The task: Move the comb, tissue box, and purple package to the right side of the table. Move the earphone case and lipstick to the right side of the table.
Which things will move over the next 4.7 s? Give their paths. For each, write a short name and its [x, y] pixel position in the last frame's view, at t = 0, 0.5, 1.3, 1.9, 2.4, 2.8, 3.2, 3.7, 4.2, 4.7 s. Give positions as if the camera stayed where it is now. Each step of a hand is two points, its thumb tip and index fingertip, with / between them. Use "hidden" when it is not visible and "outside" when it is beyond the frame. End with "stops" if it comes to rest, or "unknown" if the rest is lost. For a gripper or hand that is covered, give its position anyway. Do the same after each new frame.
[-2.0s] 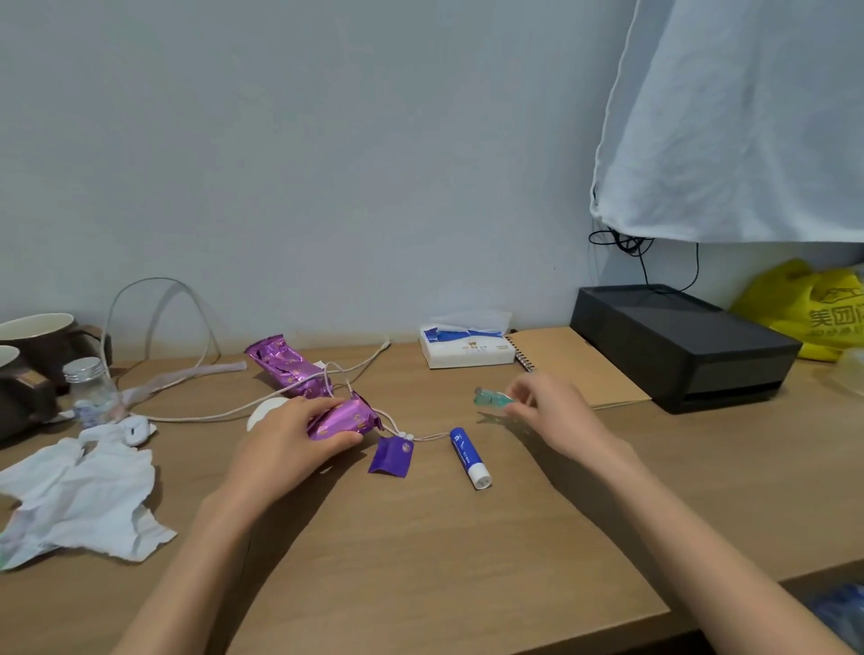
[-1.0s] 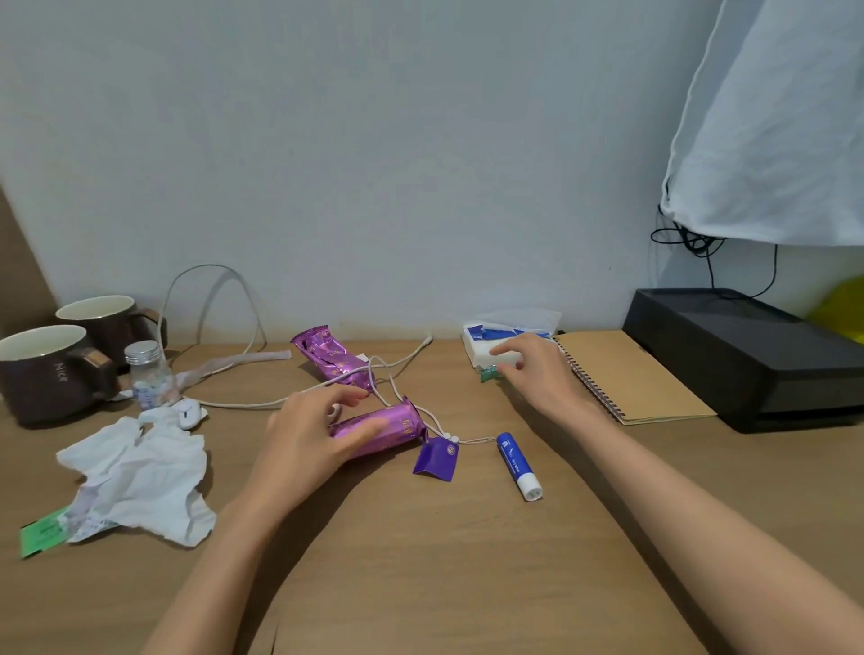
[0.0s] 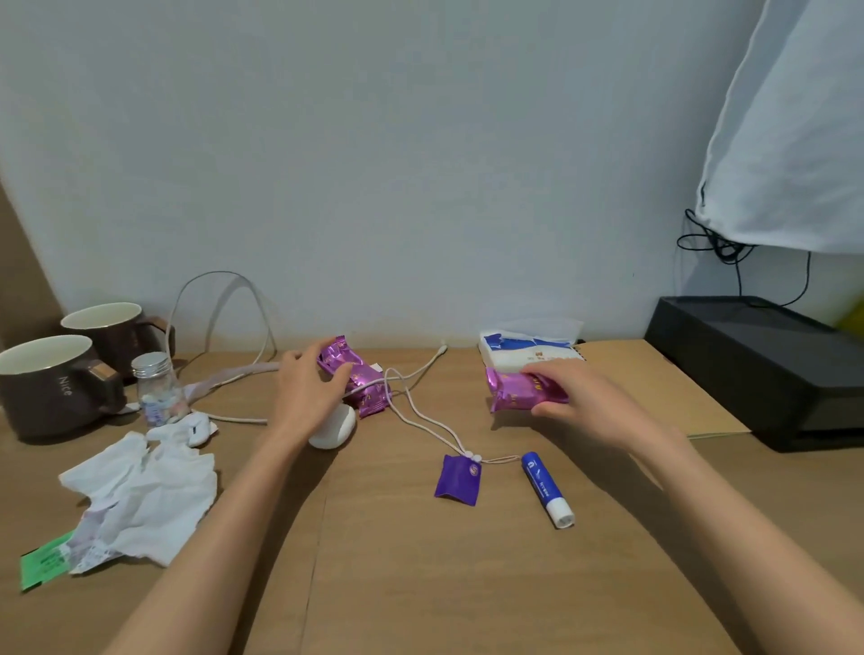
sealed purple snack package: [529, 390] [543, 386] [553, 384] [553, 384] [553, 384] [553, 384] [553, 384] [554, 384] [551, 382] [561, 383]
crumpled purple foil wrapper: [354, 374] [356, 377] [343, 361] [300, 359] stops
white earphone case: [333, 427] [333, 427] [333, 427] [333, 427] [331, 430] [327, 430] [394, 367] [483, 371] [490, 385] [512, 394]
white cord lanyard: [432, 425] [432, 425] [432, 425] [430, 433] [434, 470] stops
left hand: [349, 363]/[333, 337] [356, 366]/[339, 343] [350, 364]/[338, 354] [334, 367]/[326, 366] [354, 444]/[329, 410] [338, 450]/[332, 413] [396, 388]/[393, 356] [480, 382]/[475, 359] [488, 401]/[481, 369] [513, 409]/[503, 379]
right hand: [529, 407]/[516, 374] [549, 393]/[539, 356] [438, 447]/[434, 415] [462, 433]/[453, 436] [400, 430]/[390, 414] [341, 437]/[330, 409] [420, 373]/[414, 344] [567, 394]/[553, 364] [565, 384]/[556, 358] [576, 387]/[565, 357]

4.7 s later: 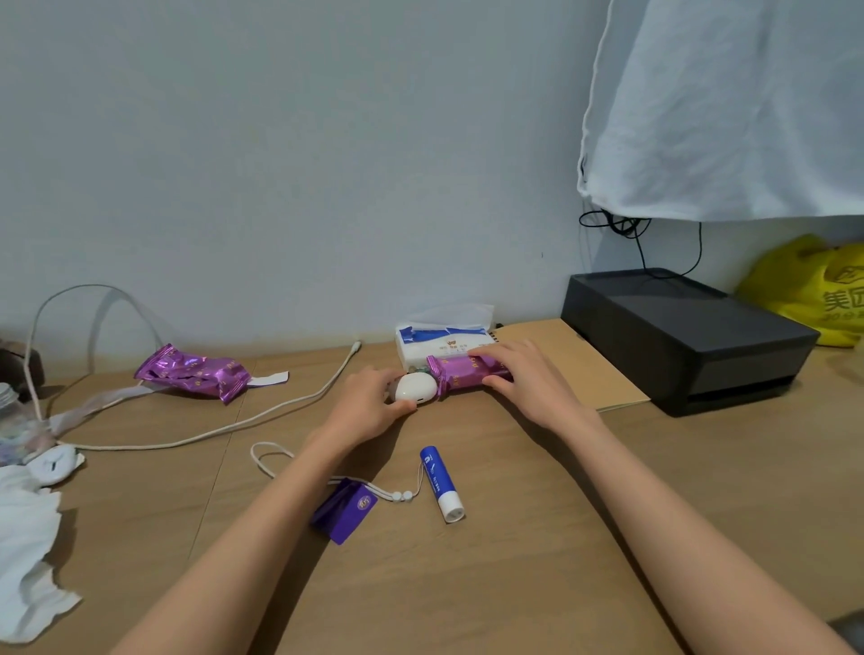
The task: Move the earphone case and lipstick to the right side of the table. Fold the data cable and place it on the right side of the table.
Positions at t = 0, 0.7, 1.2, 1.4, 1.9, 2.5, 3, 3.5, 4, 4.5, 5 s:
blue and white lipstick tube: [441, 483] [441, 483] [450, 456] [481, 411] [485, 391] [490, 388] [476, 396] stops
white data cable: [30, 378] [30, 378] [30, 378] [30, 378] [30, 378] [30, 378] [30, 378] [30, 378] [30, 378] [112, 444] [99, 323]
white cord lanyard: [346, 479] [346, 479] [346, 479] [346, 479] [346, 479] [346, 479] [346, 479] [353, 451] [375, 433] stops
crumpled white tissue: [27, 547] [27, 547] [27, 547] [27, 547] [27, 547] [27, 547] [27, 547] [27, 547] [22, 538] outside outside
left hand: [420, 403]/[413, 372] [394, 397]/[384, 352] [389, 412]/[386, 376] [415, 407]/[405, 367] [420, 402]/[411, 378] [410, 390]/[401, 357] [217, 470]/[234, 436] [111, 572]/[129, 522] [45, 544]/[22, 466] outside [26, 463]/outside
right hand: [483, 373]/[472, 345] [455, 384]/[458, 379] [447, 455]/[448, 439] [476, 414]/[473, 399] [487, 394]/[475, 375] [486, 386]/[484, 371] [371, 475]/[359, 452] [403, 450]/[408, 451] [251, 438]/[244, 413] [178, 433]/[189, 433] [188, 306]/[201, 318]

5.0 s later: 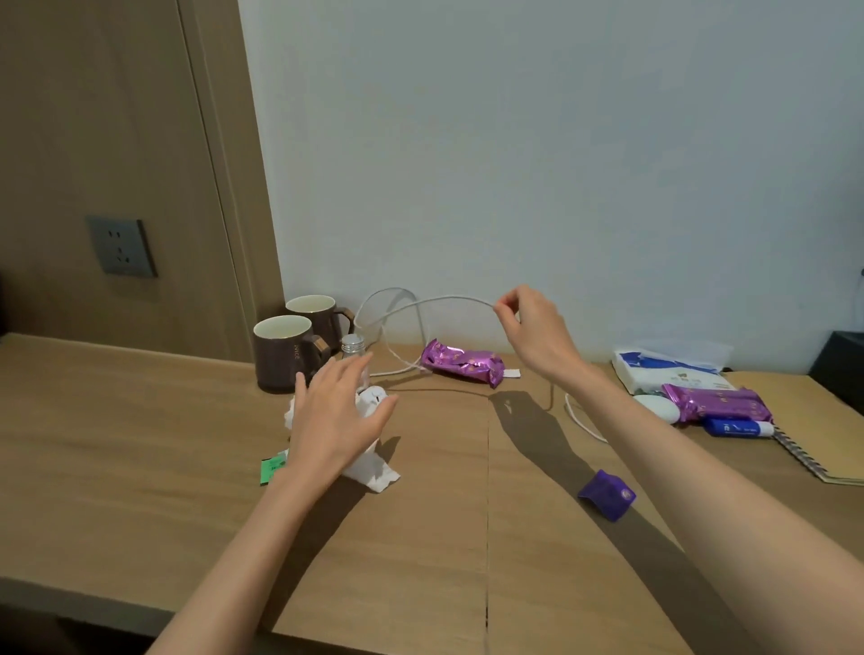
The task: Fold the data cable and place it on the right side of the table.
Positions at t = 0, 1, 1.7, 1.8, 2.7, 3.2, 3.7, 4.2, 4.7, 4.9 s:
white data cable: [419, 304] [523, 221] [579, 34] [587, 24] [537, 220] [602, 269] [615, 312] [660, 349] [667, 379] [623, 395]
left hand: [394, 390]/[371, 347] [446, 280]/[451, 289] [491, 93]/[504, 63] [496, 93]/[521, 53] [511, 215]/[528, 222] [595, 315]/[614, 327] [599, 328]/[610, 338] [628, 367]/[637, 354] [561, 376]/[568, 374] [547, 350]/[539, 359]
right hand: [499, 301]/[500, 312] [637, 212]/[623, 220] [660, 162]/[635, 171] [676, 147]/[647, 157] [631, 338]/[627, 362] [699, 254]/[677, 271] [650, 305]/[630, 311] [677, 307]/[667, 331] [714, 286]/[682, 295] [669, 325]/[638, 331]

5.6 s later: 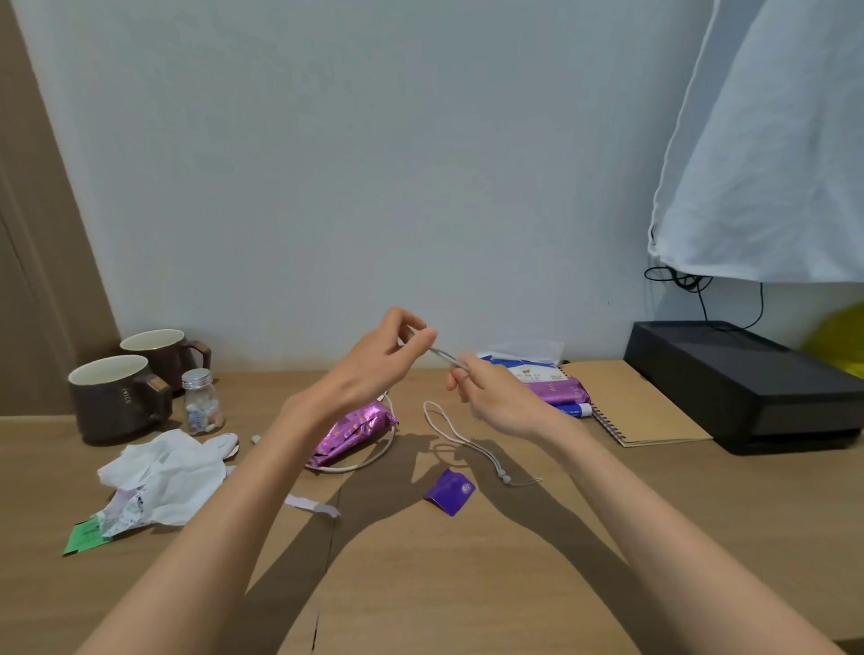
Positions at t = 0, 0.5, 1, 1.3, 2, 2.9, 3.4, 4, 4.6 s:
white data cable: [439, 354] [429, 367] [451, 282] [444, 330] [475, 330] [503, 346] [503, 356] [495, 333] [468, 370]
left hand: [435, 330]/[431, 330] [429, 364]/[432, 365] [403, 308]/[416, 304] [428, 316]/[428, 314] [414, 317]/[429, 307] [467, 371]/[476, 393] [470, 359]/[473, 365] [446, 369]/[449, 368] [453, 366]/[457, 371]
right hand: [456, 368]/[448, 385] [432, 378]/[429, 395] [474, 305]/[459, 327] [444, 329]/[438, 345] [457, 316]/[447, 329] [504, 347]/[491, 363] [504, 361]/[486, 378] [491, 338]/[472, 350] [462, 378]/[462, 404]

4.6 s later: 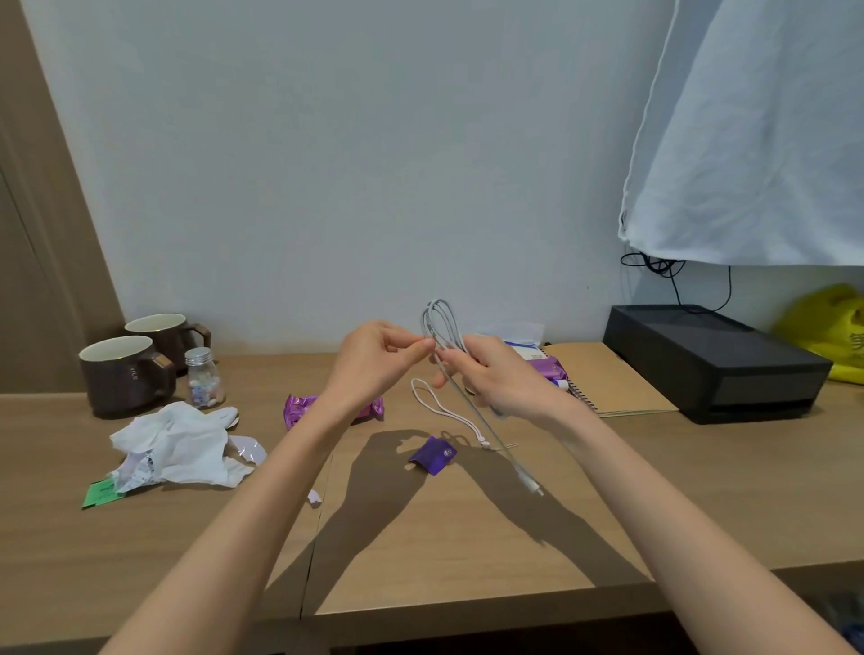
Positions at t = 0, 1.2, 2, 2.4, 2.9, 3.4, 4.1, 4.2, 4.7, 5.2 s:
white data cable: [447, 340] [526, 301] [460, 408] [445, 395] [443, 394] [390, 354] [370, 370] [370, 370] [373, 369] [385, 373]
white cord lanyard: [451, 413] [451, 413] [451, 413] [451, 413] [451, 413] [451, 413] [427, 402] [427, 403] [486, 362] [446, 347]
left hand: [433, 336]/[437, 342] [451, 394]/[461, 392] [442, 414]/[445, 393] [386, 405]/[414, 397] [436, 403]/[433, 421] [386, 360]/[388, 384] [370, 374]/[377, 398] [370, 374]/[378, 399] [372, 376]/[378, 402] [388, 380]/[395, 401]
right hand: [440, 347]/[442, 372] [509, 298]/[501, 303] [448, 421]/[457, 435] [452, 404]/[458, 411] [441, 394]/[451, 397] [465, 331]/[452, 339] [440, 405]/[440, 400] [443, 407]/[441, 400] [484, 345]/[477, 348] [441, 329]/[438, 335]

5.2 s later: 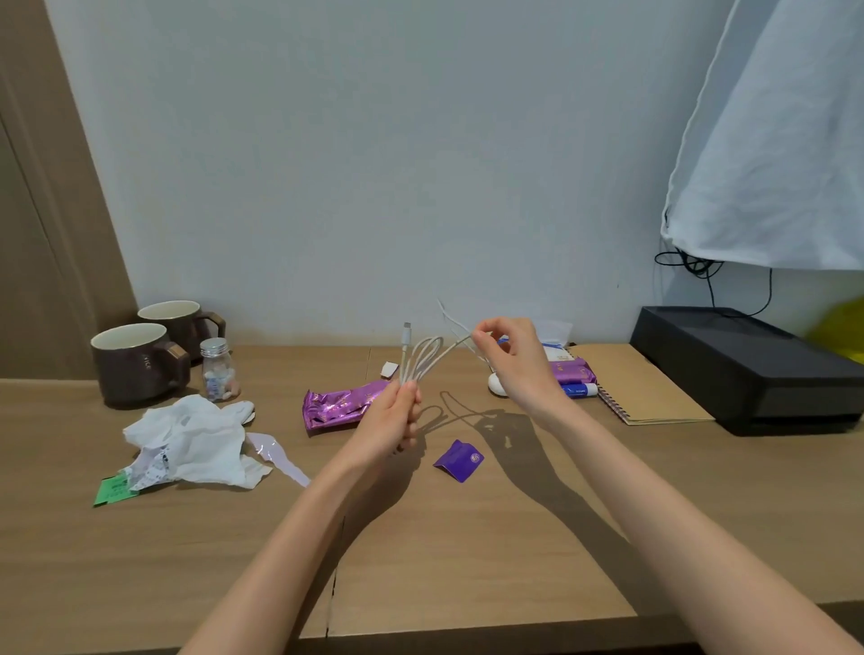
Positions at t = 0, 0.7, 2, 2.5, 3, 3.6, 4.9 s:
white data cable: [412, 373] [418, 375] [391, 368] [393, 370] [355, 363] [382, 362] [559, 345]
white cord lanyard: [481, 348] [430, 382] [411, 371] [387, 377] [434, 367] [443, 406] [577, 349]
left hand: [414, 380]/[421, 403] [415, 384]/[421, 409] [416, 370]/[413, 394] [420, 370]/[416, 381] [368, 359]/[378, 377] [397, 363]/[391, 392] [573, 357]/[570, 380]
right hand: [473, 328]/[469, 335] [445, 377]/[447, 383] [440, 370]/[447, 369] [428, 376]/[425, 371] [515, 364]/[514, 377] [490, 393]/[490, 377] [589, 379]/[573, 383]

